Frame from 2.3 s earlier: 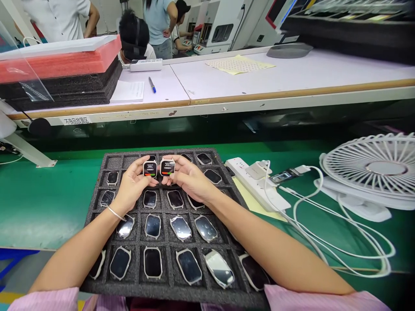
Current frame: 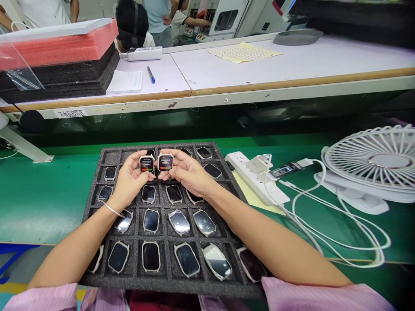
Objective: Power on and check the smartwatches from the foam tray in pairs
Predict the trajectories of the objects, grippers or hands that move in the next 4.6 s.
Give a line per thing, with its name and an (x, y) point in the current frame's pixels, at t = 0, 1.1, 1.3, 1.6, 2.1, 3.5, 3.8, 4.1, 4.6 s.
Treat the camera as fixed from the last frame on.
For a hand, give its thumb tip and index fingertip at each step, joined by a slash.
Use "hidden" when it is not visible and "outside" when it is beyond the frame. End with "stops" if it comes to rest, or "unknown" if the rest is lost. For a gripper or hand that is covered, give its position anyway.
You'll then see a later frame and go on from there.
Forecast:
silver square smartwatch: (147, 163) (151, 169) (151, 169) (151, 167) (141, 102) (135, 10) (147, 136) (147, 154) (151, 156)
silver square smartwatch: (165, 162) (169, 165) (168, 164) (168, 164) (169, 100) outside (173, 134) (167, 152) (170, 154)
left hand: (152, 174)/(146, 154) (153, 171)/(151, 157) (152, 172)/(151, 157) (151, 174)/(151, 157) (146, 117)/(141, 81) (166, 34)/outside (157, 149)/(148, 117) (155, 159)/(150, 140) (156, 161)/(153, 144)
right hand: (166, 173)/(162, 152) (164, 167)/(163, 157) (165, 170)/(163, 157) (165, 171)/(162, 156) (173, 90)/(166, 82) (206, 14)/outside (173, 150)/(167, 118) (168, 158)/(163, 141) (170, 160)/(166, 144)

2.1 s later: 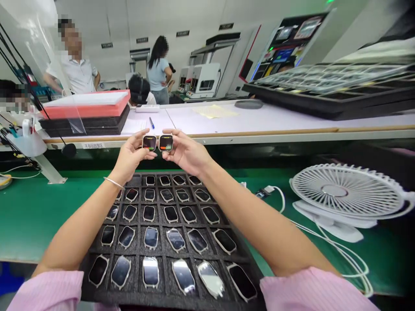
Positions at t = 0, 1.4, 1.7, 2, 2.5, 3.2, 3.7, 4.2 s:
silver square smartwatch: (149, 143) (151, 113) (152, 163) (151, 176) (154, 178) (153, 178) (150, 175) (146, 173)
silver square smartwatch: (166, 143) (177, 110) (169, 163) (166, 176) (168, 177) (168, 177) hidden hidden
left hand: (152, 151)/(150, 131) (163, 123)/(152, 94) (158, 172)/(153, 151) (157, 180)/(153, 167) stops
right hand: (168, 137)/(164, 132) (176, 122)/(172, 95) (169, 173)/(165, 153) (166, 180)/(163, 168) stops

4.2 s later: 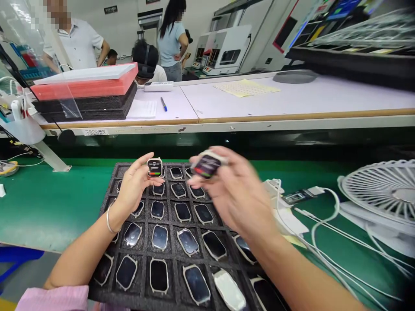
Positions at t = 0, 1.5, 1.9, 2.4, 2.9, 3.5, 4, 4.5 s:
silver square smartwatch: (154, 167) (161, 177) (160, 178) (161, 178) (162, 181) (161, 181) (158, 180) (159, 177)
left hand: (151, 167)/(153, 154) (164, 186)/(160, 168) (165, 186)/(160, 168) (167, 186)/(162, 169) (165, 184)/(162, 171) (166, 183)/(162, 173) (167, 184)/(160, 171) (165, 186)/(159, 169)

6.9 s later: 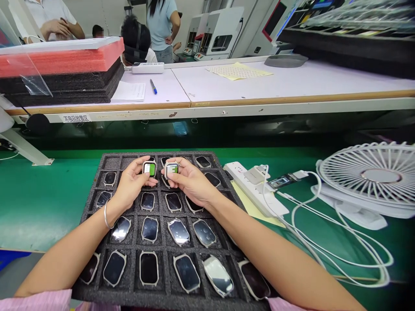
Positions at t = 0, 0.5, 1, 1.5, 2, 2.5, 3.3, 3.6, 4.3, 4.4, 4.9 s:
silver square smartwatch: (149, 169) (151, 169) (150, 171) (150, 169) (149, 169) (149, 170) (112, 159) (112, 163) stops
silver square smartwatch: (172, 170) (173, 169) (173, 172) (169, 171) (171, 172) (173, 173) (139, 159) (126, 162) stops
silver square smartwatch: hidden hidden hidden hidden hidden hidden hidden hidden (151, 160) (151, 161) (141, 169)
silver square smartwatch: hidden (165, 162) (165, 162) (165, 162) (165, 162) (165, 162) hidden hidden (163, 160) (162, 163) (159, 169)
left hand: (153, 172)/(149, 158) (155, 175)/(150, 159) (150, 165)/(149, 162) (149, 166)/(149, 159) (145, 166)/(148, 158) (146, 166)/(148, 161) (115, 165)/(114, 155) (114, 169)/(112, 153) (154, 166)/(151, 162) (154, 163)/(151, 160) (146, 173)/(145, 162)
right hand: (165, 174)/(168, 163) (165, 174)/(168, 163) (170, 164)/(168, 164) (165, 176)/(165, 163) (166, 173)/(166, 163) (168, 167)/(168, 165) (139, 170)/(135, 157) (127, 169)/(126, 153) (159, 164)/(163, 160) (160, 164)/(161, 158) (156, 170)/(155, 164)

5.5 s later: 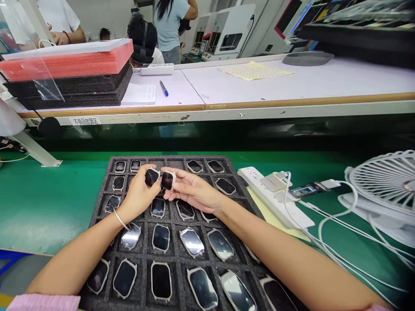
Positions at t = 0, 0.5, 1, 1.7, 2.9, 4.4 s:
silver square smartwatch: (167, 181) (169, 180) (168, 181) (169, 181) (170, 183) (177, 177)
right hand: (172, 185)/(161, 171) (174, 186)/(162, 170) (174, 187)/(162, 171) (175, 188)/(162, 170) (176, 187)/(163, 172) (175, 182)/(172, 168)

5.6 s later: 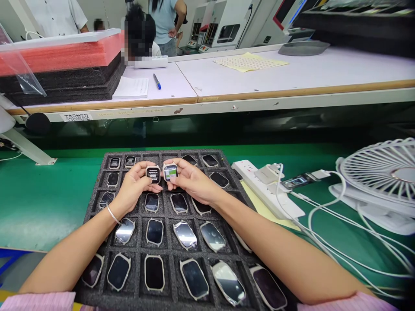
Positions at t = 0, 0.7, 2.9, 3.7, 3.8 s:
silver square smartwatch: (153, 175) (155, 177) (143, 168) (153, 171) (153, 171)
silver square smartwatch: (171, 172) (172, 174) (247, 278) (173, 169) (173, 170)
left hand: (156, 180)/(153, 166) (154, 179)/(156, 169) (160, 176)/(146, 148) (157, 178)/(152, 158) (158, 180)/(153, 159)
right hand: (168, 181)/(165, 164) (167, 175)/(166, 167) (224, 294)/(217, 264) (173, 179)/(169, 159) (173, 181)/(169, 161)

